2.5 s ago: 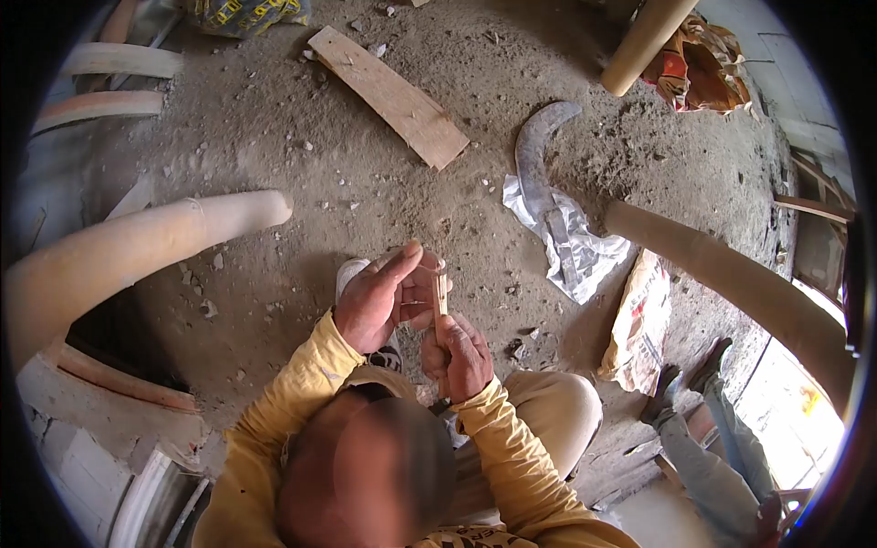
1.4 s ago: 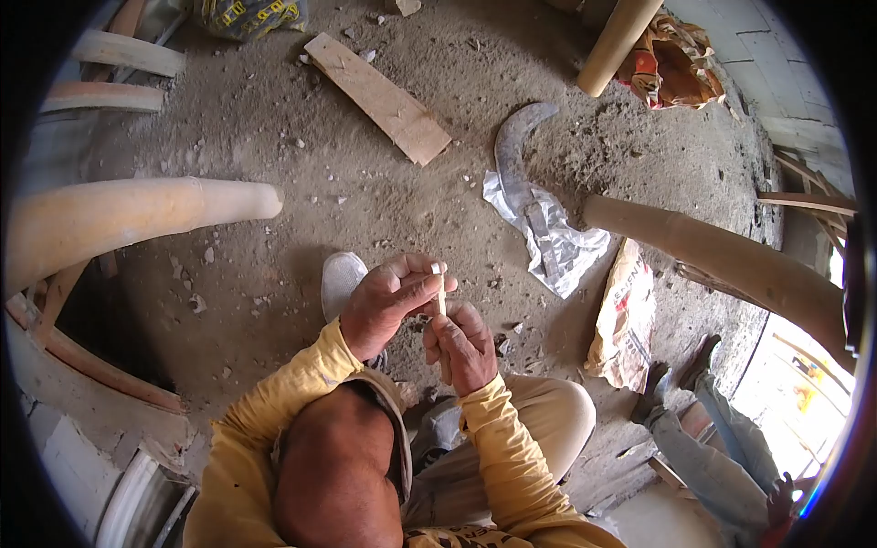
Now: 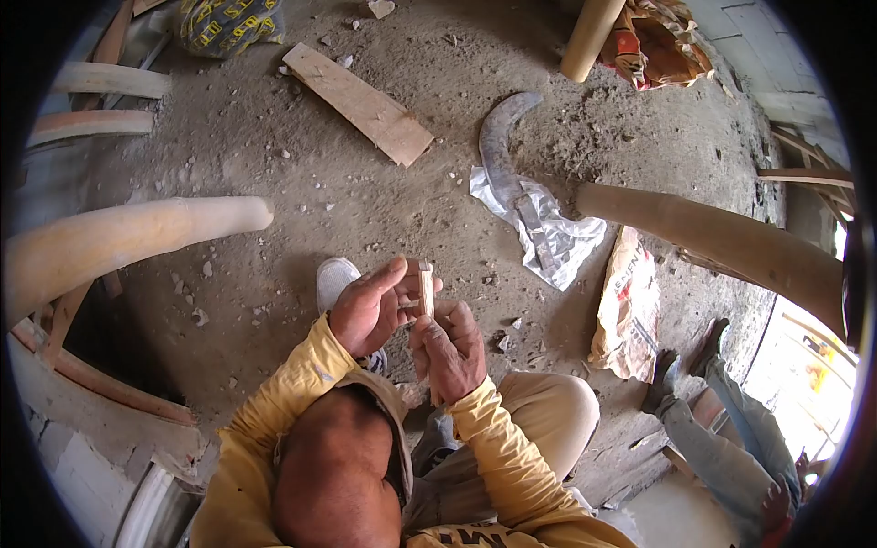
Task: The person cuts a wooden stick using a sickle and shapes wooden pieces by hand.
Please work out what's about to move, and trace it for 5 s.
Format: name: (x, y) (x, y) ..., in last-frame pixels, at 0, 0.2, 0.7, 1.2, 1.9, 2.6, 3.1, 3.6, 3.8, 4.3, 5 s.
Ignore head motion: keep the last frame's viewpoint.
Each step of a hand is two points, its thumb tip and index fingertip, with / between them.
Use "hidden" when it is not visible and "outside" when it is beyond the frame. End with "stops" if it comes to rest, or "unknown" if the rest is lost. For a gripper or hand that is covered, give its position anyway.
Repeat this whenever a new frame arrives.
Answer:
short wooden stick: (428, 318) (431, 313) (403, 287) (398, 294) (366, 262) (420, 298) (426, 305) (410, 286) (420, 256) (332, 270) hidden
left hand: (402, 268)/(421, 270) (412, 281)/(433, 275) (361, 236)/(376, 229) (365, 241)/(388, 234) (347, 220)/(385, 236) (410, 278)/(433, 308) (427, 277)/(441, 304) (426, 278)/(437, 275) (436, 258)/(433, 240) (470, 275)/(471, 243) unknown
right hand: (424, 319)/(423, 316) (427, 315)/(424, 309) (458, 300)/(428, 303) (421, 321)/(424, 323) (446, 315)/(452, 312) (446, 283)/(446, 265) (448, 279)/(451, 265) (494, 257)/(485, 250) (522, 232)/(523, 235) (528, 254)/(505, 245) unknown

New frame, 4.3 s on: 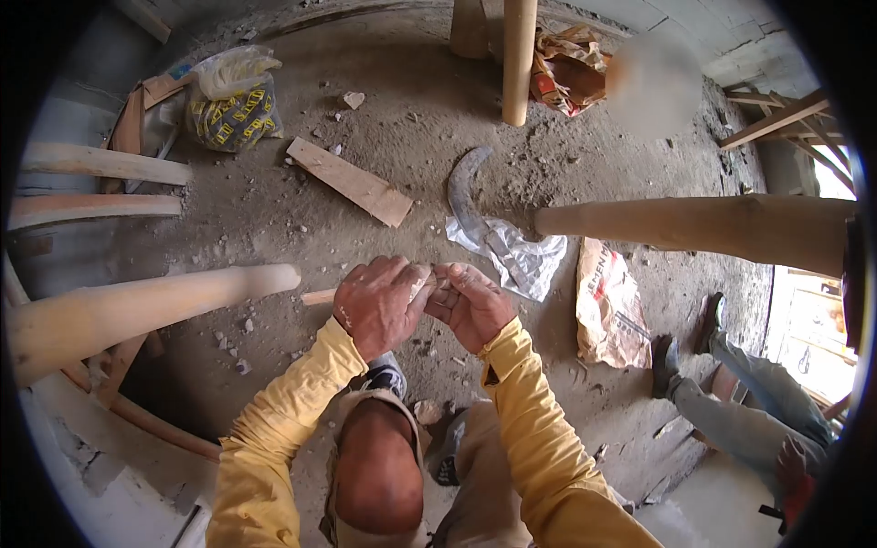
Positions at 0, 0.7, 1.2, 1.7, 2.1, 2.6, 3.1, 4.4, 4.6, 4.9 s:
right hand: (459, 271)/(446, 269) outside unknown

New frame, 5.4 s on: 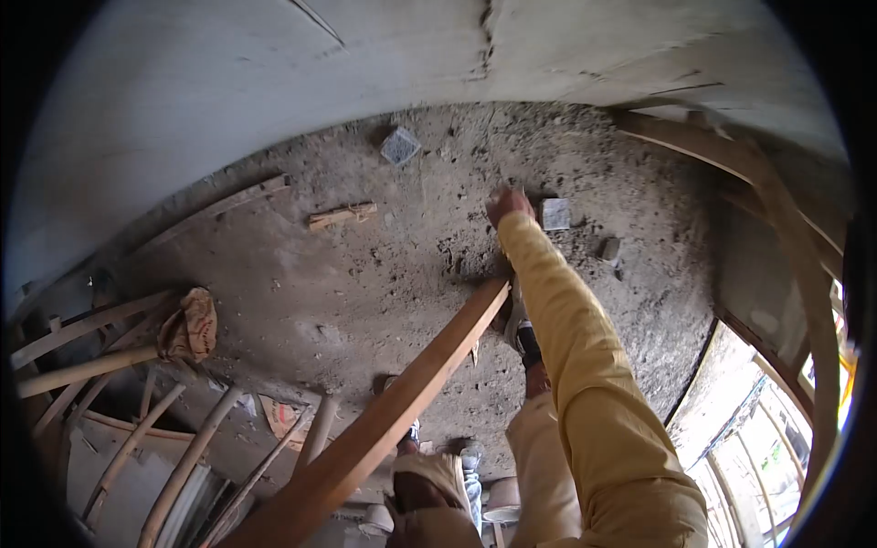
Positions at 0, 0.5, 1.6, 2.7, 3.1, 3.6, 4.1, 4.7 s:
thin metal wire: hidden (486, 187) hidden outside outside outside outside outside
left hand: (410, 506)/(409, 503) (454, 468)/(444, 453) unknown

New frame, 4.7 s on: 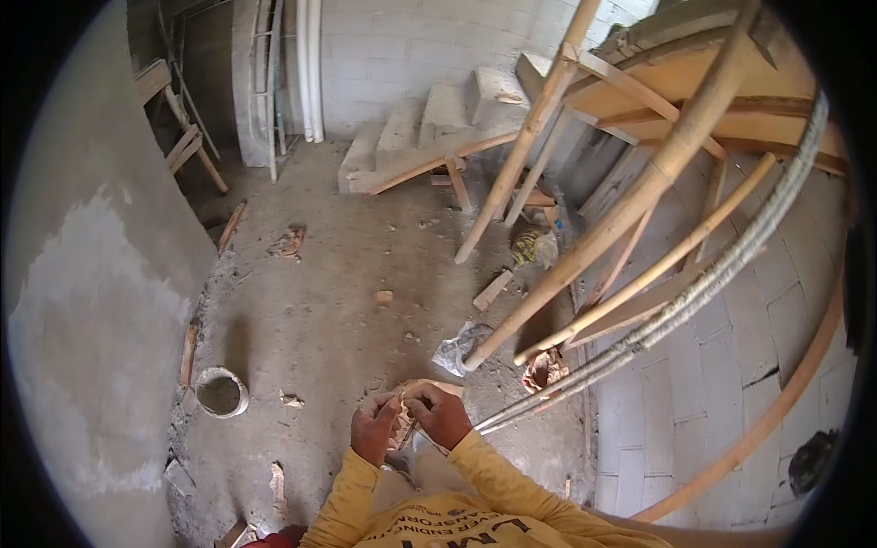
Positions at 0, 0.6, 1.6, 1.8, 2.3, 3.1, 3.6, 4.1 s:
short wooden stick: (397, 406) (354, 394) (182, 409) (175, 392) (165, 355) (152, 343) hidden hidden
thin metal wire: (407, 425) (328, 410) (169, 395) (156, 392) (155, 360) (145, 346) (158, 347) (170, 348)
left hand: (396, 401)/(402, 401) (356, 394)/(347, 384) (182, 378)/(177, 372) (173, 366)/(170, 364) (164, 330)/(163, 335) (152, 313)/(154, 321) (157, 348)/(161, 356) (145, 370)/(157, 371)
right hand: (412, 403)/(413, 399) (366, 383)/(367, 381) (187, 371)/(189, 375) (174, 356)/(177, 360) (177, 319)/(179, 322) (152, 320)/(150, 323) (144, 335)/(143, 338) (152, 365)/(152, 364)

